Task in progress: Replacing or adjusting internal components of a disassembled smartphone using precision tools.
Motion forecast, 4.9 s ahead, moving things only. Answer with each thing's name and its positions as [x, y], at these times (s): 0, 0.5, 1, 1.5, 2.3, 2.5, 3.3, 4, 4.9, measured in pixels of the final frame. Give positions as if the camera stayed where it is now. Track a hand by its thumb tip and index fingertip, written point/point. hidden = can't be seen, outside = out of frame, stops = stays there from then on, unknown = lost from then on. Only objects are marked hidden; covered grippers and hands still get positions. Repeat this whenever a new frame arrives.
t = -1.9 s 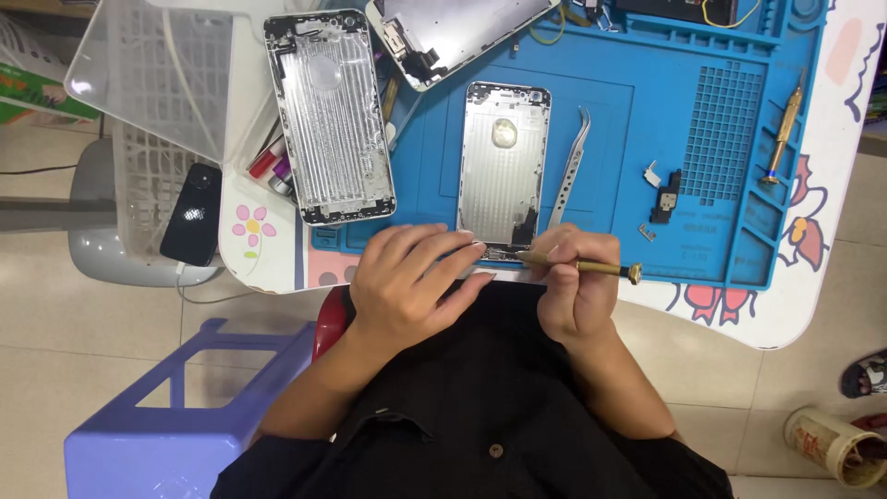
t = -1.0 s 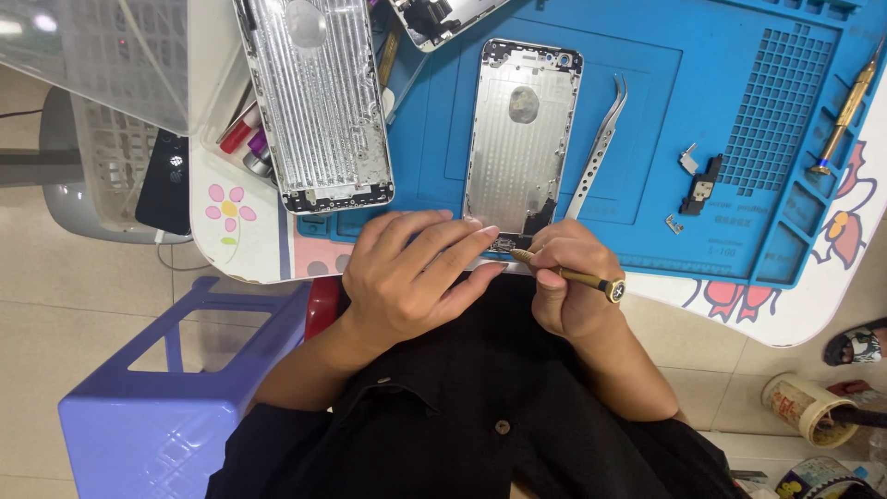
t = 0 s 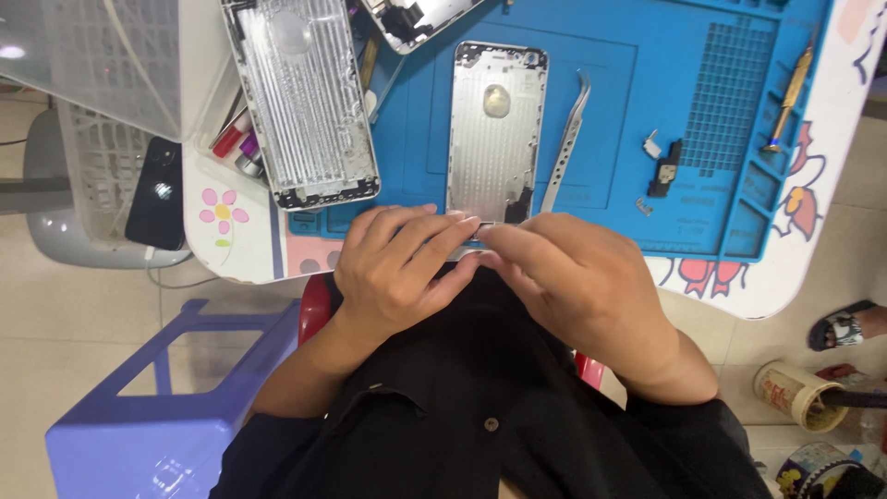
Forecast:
gold precision screwdriver: hidden hidden hidden hidden hidden [603, 327] [715, 233] [697, 212] [564, 308]
small metal bracket: [644, 207] [644, 207] [644, 207] [644, 207] [644, 207] [644, 207] [644, 207] [649, 202] [559, 260]
left hand: [472, 250]/[469, 218] [467, 247]/[464, 220] [466, 254]/[464, 222] [467, 252]/[464, 221] [466, 263]/[467, 226] [486, 263]/[480, 235] [640, 253]/[654, 223] [633, 254]/[651, 228] [544, 338]/[544, 315]
right hand: [488, 266]/[494, 235] [508, 279]/[490, 260] [483, 282]/[477, 247] [494, 271]/[488, 255] [516, 310]/[479, 272] [557, 314]/[595, 264] [672, 231]/[696, 215] [663, 210]/[679, 203] [530, 317]/[544, 302]

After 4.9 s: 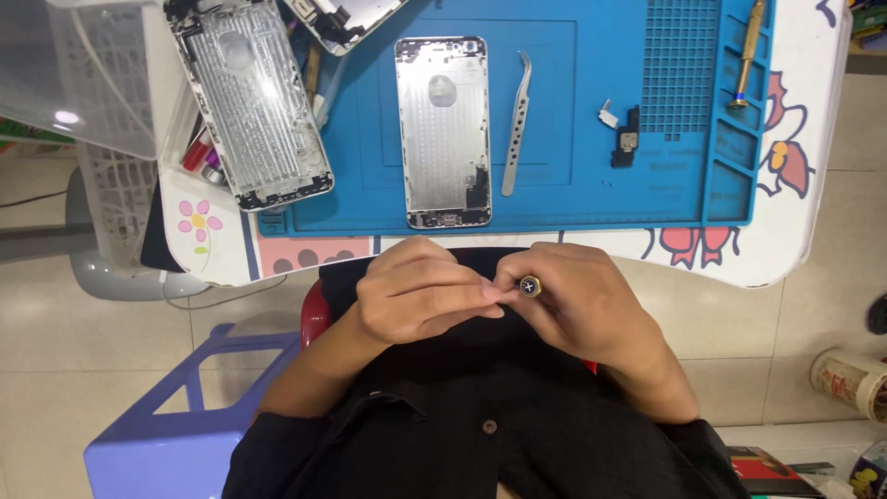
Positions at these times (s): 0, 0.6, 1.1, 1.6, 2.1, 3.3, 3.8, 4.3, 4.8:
gold precision screwdriver: [529, 286] [500, 268] [492, 234] [495, 217] [495, 222] [496, 268] [495, 269] [637, 292] [660, 231]
small metal bracket: [526, 239] [454, 287] [434, 247] [433, 224] [435, 223] [438, 224] [438, 225] hidden hidden
left hand: [505, 312]/[495, 288] [441, 302]/[449, 297] [418, 250]/[424, 236] [428, 250]/[419, 222] [435, 257]/[432, 223] [442, 257]/[435, 225] [443, 255]/[432, 216] [459, 250]/[455, 225] [509, 237]/[517, 212]
right hand: [500, 298]/[508, 281] [468, 291]/[464, 284] [449, 260]/[454, 255] [454, 228]/[458, 223] [454, 227]/[459, 219] [468, 246]/[454, 223] [464, 250]/[454, 225] [683, 314]/[594, 249] [695, 244]/[631, 214]

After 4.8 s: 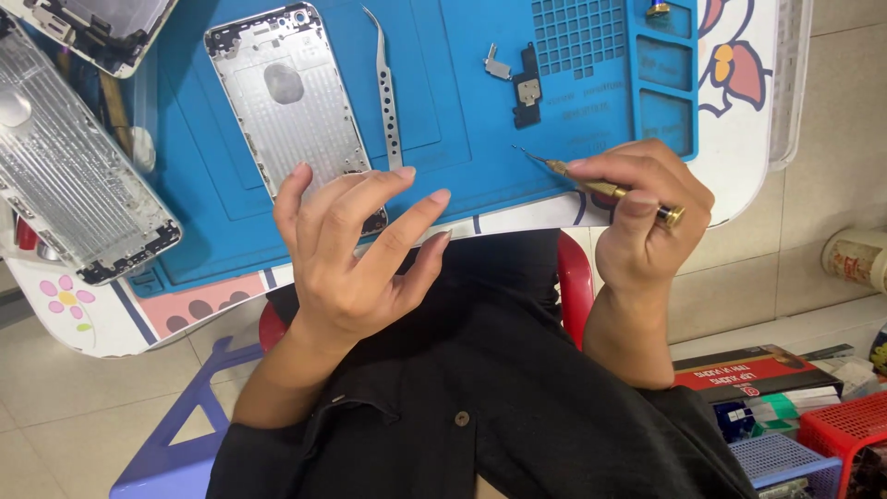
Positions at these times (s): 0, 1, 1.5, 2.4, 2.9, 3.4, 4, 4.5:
gold precision screwdriver: [610, 189] [590, 319] [558, 423] [546, 427] [549, 439] [550, 442] [548, 431] [547, 446]
left hand: [442, 227]/[439, 200] [416, 414]/[371, 395] [451, 476]/[415, 467] [435, 460]/[415, 475] [436, 457]/[414, 472] [436, 453]/[413, 468] [438, 451]/[416, 466] [440, 465]/[417, 478]
right hand: [643, 200]/[580, 172] [595, 324]/[572, 307] [549, 442]/[536, 389] [520, 444]/[520, 400] [518, 457]/[521, 410] [524, 461]/[524, 407] [522, 447]/[523, 401] [519, 460]/[521, 415]

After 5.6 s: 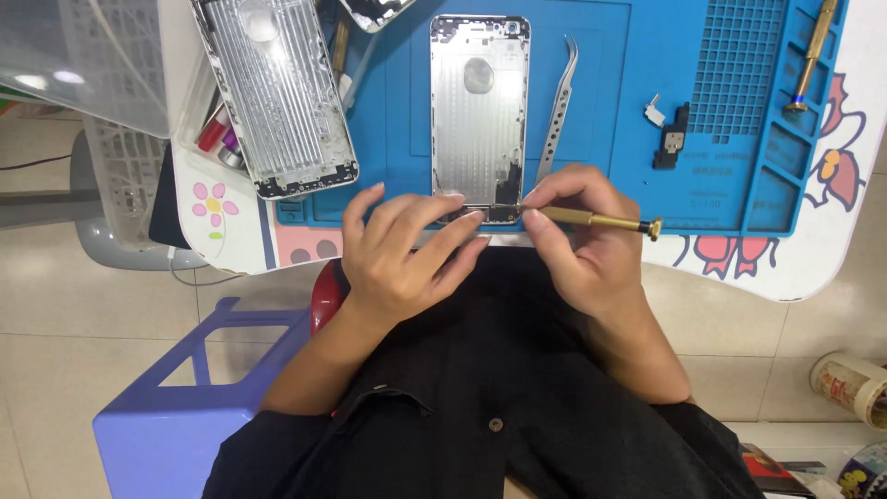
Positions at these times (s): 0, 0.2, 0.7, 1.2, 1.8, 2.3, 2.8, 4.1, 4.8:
gold precision screwdriver: [582, 218] [572, 219] [562, 217] [560, 214] [554, 217] [535, 215] [508, 204] hidden [502, 219]
left hand: [481, 234]/[471, 215] [479, 229]/[470, 215] [482, 228]/[474, 206] [480, 233]/[473, 208] [478, 228]/[473, 206] [479, 225]/[472, 205] [473, 226]/[472, 206] [472, 217]/[466, 205] [471, 218]/[468, 203]
right hand: [533, 212]/[538, 200] [525, 209]/[528, 201] [519, 201]/[517, 194] [514, 202]/[514, 195] [509, 204]/[509, 194] [489, 218]/[480, 163] [492, 221]/[514, 169] [499, 224]/[483, 182] [489, 231]/[505, 188]

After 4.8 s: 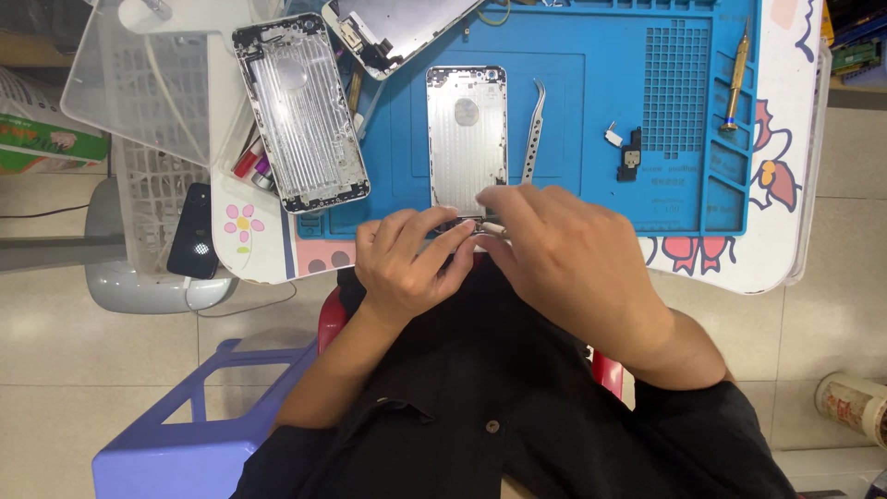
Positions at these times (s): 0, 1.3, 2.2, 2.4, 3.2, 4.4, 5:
gold precision screwdriver: [493, 227] [668, 309] [649, 286] [638, 297] [601, 324] [604, 390] [606, 394]
left hand: [469, 234]/[465, 220] [528, 407]/[538, 408] [518, 339]/[520, 329] [521, 313]/[522, 302] [524, 338]/[509, 303] [533, 416]/[511, 405] [533, 410]/[512, 402]
right hand: [483, 238]/[494, 202] [667, 309]/[667, 293] [652, 289]/[648, 275] [641, 302]/[635, 294] [633, 333]/[610, 318] [643, 406]/[604, 378] [639, 410]/[604, 380]

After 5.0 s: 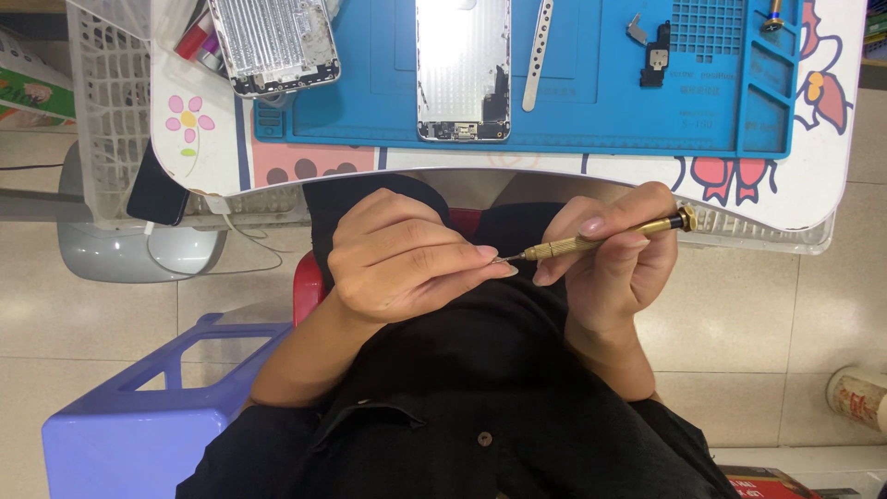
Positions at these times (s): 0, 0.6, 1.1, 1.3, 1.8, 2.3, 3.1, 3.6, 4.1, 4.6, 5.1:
gold precision screwdriver: [599, 238] [596, 228] [599, 228] [600, 228] [598, 229] [600, 233] [596, 235] [593, 233] [597, 235] [592, 137] [562, 65]
left hand: [511, 269]/[484, 251] [513, 267]/[487, 246] [511, 261]/[488, 246] [509, 264]/[489, 246] [510, 266]/[483, 251] [504, 270]/[482, 252] [503, 276]/[483, 252] [505, 270]/[482, 246] [502, 267]/[473, 231] [436, 137]/[427, 120] [448, 118]/[442, 104]
right hand: [639, 243]/[597, 229] [644, 225]/[597, 219] [645, 223]/[600, 218] [640, 226]/[596, 220] [642, 228]/[598, 219] [652, 239]/[601, 225] [641, 240]/[596, 226] [643, 238]/[598, 224] [648, 241]/[600, 224] [589, 127]/[595, 132] [543, 59]/[535, 75]

